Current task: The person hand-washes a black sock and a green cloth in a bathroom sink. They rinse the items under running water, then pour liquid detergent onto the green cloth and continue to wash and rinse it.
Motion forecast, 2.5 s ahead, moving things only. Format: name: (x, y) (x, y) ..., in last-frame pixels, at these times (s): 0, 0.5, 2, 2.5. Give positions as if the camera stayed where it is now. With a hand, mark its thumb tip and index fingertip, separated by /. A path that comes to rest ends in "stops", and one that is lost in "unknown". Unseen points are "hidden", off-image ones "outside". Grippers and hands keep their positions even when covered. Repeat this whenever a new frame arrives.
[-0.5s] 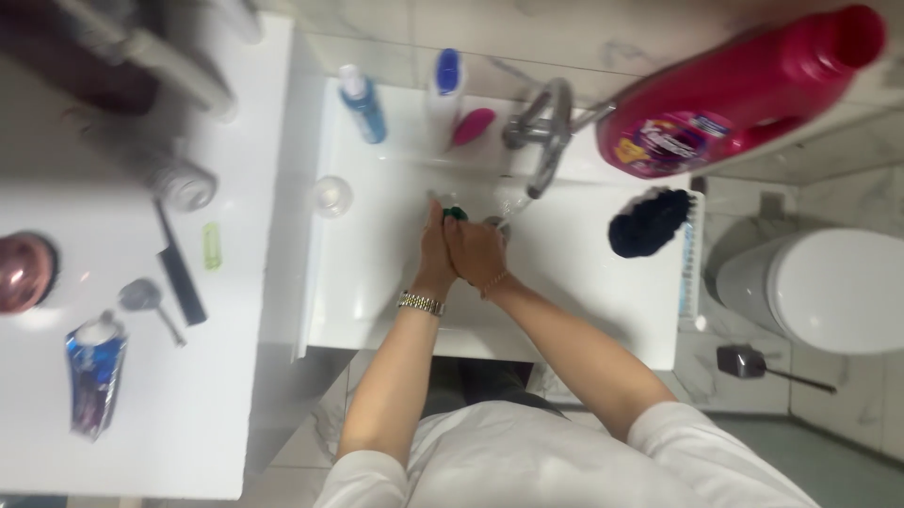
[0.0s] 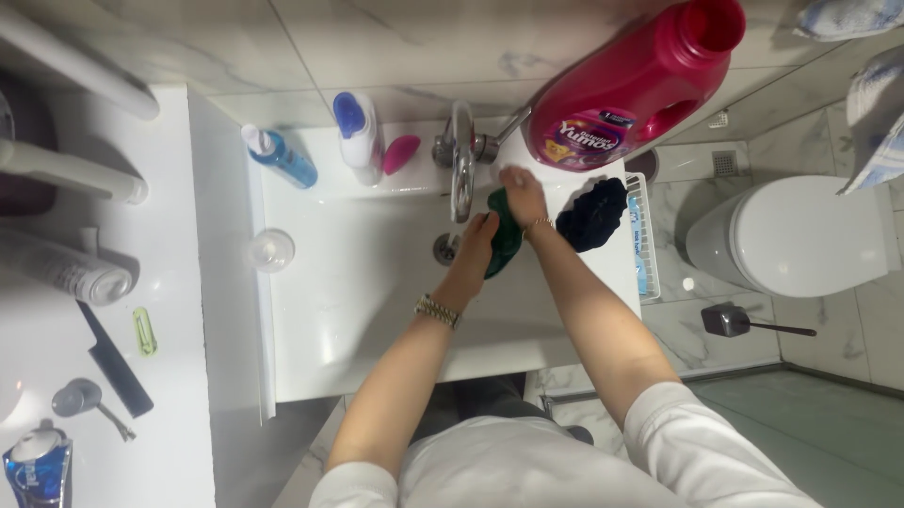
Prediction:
green cloth: (501, 234) (531, 229) (471, 239) (453, 291)
black sock: (593, 214) (593, 214) (438, 216) (461, 314)
left hand: (491, 210)/(490, 218) (520, 245)/(524, 243) (436, 255)/(426, 257) (412, 305)/(427, 284)
right hand: (495, 170)/(503, 169) (549, 190)/(560, 176) (462, 218)/(455, 221) (478, 243)/(464, 240)

